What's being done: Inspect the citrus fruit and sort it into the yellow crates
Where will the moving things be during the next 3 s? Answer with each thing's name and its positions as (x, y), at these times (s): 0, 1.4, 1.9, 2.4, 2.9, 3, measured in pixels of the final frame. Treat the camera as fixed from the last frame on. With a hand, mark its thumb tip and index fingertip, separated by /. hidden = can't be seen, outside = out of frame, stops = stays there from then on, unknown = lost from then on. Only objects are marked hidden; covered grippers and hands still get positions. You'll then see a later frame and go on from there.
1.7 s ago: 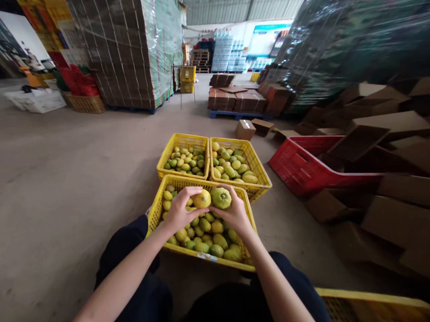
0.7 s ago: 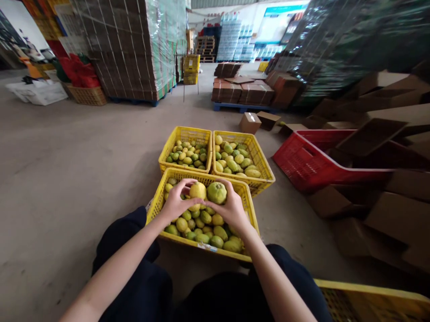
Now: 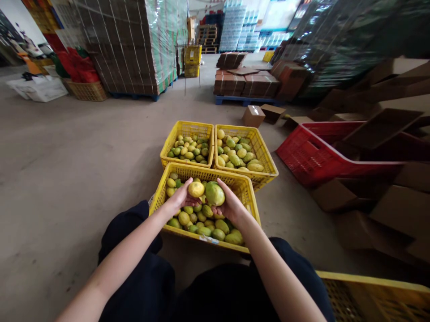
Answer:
small yellow lemon: (196, 189) (193, 184) (186, 190) (190, 186) (192, 183) (191, 182)
large green lemon: (215, 193) (209, 187) (202, 197) (220, 188) stops
left hand: (192, 178)/(202, 189) (188, 168)/(199, 170) (179, 177)/(183, 179) (185, 177)/(191, 178) (186, 178)/(195, 175) (184, 177)/(195, 176)
right hand: (215, 176)/(202, 190) (211, 181)/(207, 181) (194, 193)/(196, 188) (220, 176)/(219, 179) unknown

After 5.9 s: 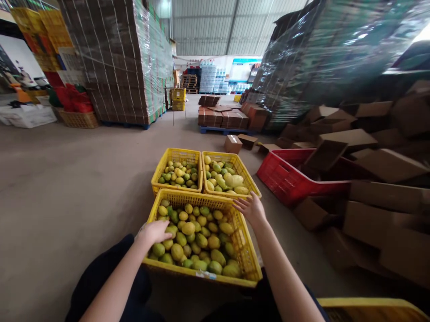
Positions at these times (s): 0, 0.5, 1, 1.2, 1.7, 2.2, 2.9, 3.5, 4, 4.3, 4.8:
large yellow lemon: (188, 228) (188, 228) (188, 228) (188, 228) (199, 213) (219, 208) (227, 208) (218, 210) stops
small yellow-green lemon: hidden hidden hidden hidden hidden hidden hidden hidden hidden (176, 195) (199, 208)
left hand: (171, 235)/(169, 225) (169, 239)/(167, 230) (170, 234)/(166, 227) (165, 228)/(161, 223) (176, 228)/(172, 220) (177, 247)/(178, 239) (184, 250)/(184, 236) (168, 220)/(165, 215) (166, 214)/(167, 211) (181, 203)/(174, 196) (208, 214)/(202, 206)
right hand: (245, 190)/(242, 192) (227, 202)/(225, 203) (197, 242)/(192, 224) (191, 233)/(184, 222) (196, 222)/(199, 211) (212, 214)/(219, 201) (223, 212)/(227, 200) (212, 216)/(218, 204) (213, 214)/(218, 202) (208, 215)/(219, 208) (217, 201)/(216, 205)

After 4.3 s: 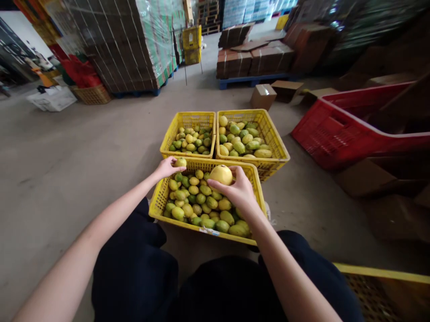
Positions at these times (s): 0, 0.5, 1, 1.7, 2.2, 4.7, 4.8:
large yellow lemon: (221, 176) (223, 176) (214, 173) (213, 181) (216, 172) (216, 188) (215, 188)
small yellow-green lemon: (181, 163) (197, 174) (191, 170) (192, 173) (193, 172) (181, 178) (183, 178)
left hand: (186, 170)/(180, 164) (204, 180)/(202, 172) (201, 182)/(192, 165) (192, 165)/(193, 167) (199, 181)/(190, 165) (177, 170)/(185, 171) (178, 171)/(187, 170)
right hand: (208, 181)/(223, 173) (219, 165)/(220, 170) (204, 179)/(213, 165) (209, 171)/(213, 173) (205, 178)/(223, 166) (217, 176)/(212, 178) unknown

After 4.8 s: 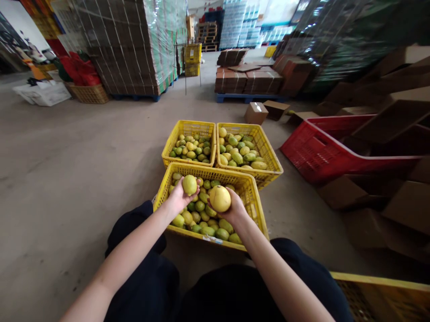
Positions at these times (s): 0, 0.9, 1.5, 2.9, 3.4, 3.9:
large yellow lemon: (220, 196) (219, 198) (218, 186) (219, 182) (214, 183) (210, 190)
small yellow-green lemon: (189, 184) (188, 190) (195, 181) (200, 179) (197, 181) (193, 189)
left hand: (185, 177)/(194, 177) (190, 177)/(194, 179) (190, 174)/(195, 174) (201, 177)/(198, 173) (197, 174)/(200, 174) (190, 169)/(195, 174)

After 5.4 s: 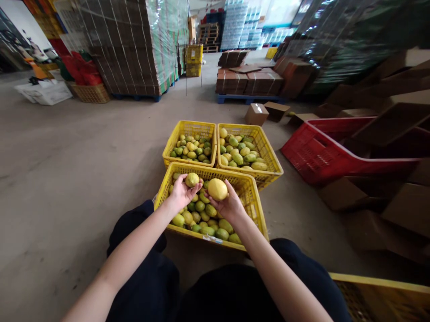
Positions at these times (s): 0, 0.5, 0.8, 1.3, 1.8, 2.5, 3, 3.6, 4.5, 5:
large yellow lemon: (217, 189) (221, 184) (222, 182) (222, 182) (227, 186) (229, 190) (228, 190) (227, 191) (222, 195) (222, 195)
small yellow-green lemon: (192, 180) (200, 178) (202, 179) (202, 174) (192, 178) (189, 183) (189, 186) (188, 182) (186, 185) (188, 187)
left hand: (188, 175)/(198, 175) (205, 185)/(196, 172) (207, 187)/(199, 173) (203, 178)/(199, 169) (189, 167)/(199, 168) (189, 169)/(197, 175) (191, 174)/(194, 176) (187, 169)/(189, 171) (185, 172)/(190, 175) (192, 173)/(193, 180)
right hand: (223, 178)/(212, 184) (211, 187)/(227, 179) (213, 187)/(230, 177) (224, 179)/(227, 177) (233, 178)/(223, 178) (234, 177)/(222, 180) (232, 177)/(219, 181) (231, 177)/(220, 181) (228, 180)/(220, 180) (228, 181)/(221, 181)

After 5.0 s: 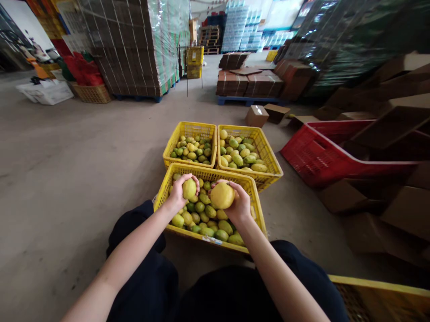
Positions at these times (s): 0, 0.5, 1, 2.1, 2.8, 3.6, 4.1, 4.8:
large yellow lemon: (222, 196) (221, 195) (220, 195) (220, 192) (219, 189) (214, 188) (214, 189) (221, 187)
small yellow-green lemon: (189, 188) (191, 190) (192, 192) (186, 180) (189, 180) (191, 185) (191, 187) (201, 219)
left hand: (193, 173)/(194, 180) (195, 176)/(197, 183) (198, 177)/(199, 184) (184, 168)/(190, 171) (184, 171)/(192, 173) (192, 172)/(196, 178) (193, 175)/(197, 179) (211, 219)/(209, 216)
right hand: (228, 182)/(221, 182) (227, 181)/(219, 181) (227, 180)/(219, 181) (225, 180)/(216, 181) (223, 180)/(217, 183) (210, 192)/(213, 178) (209, 193)/(212, 179) (220, 186)/(222, 177)

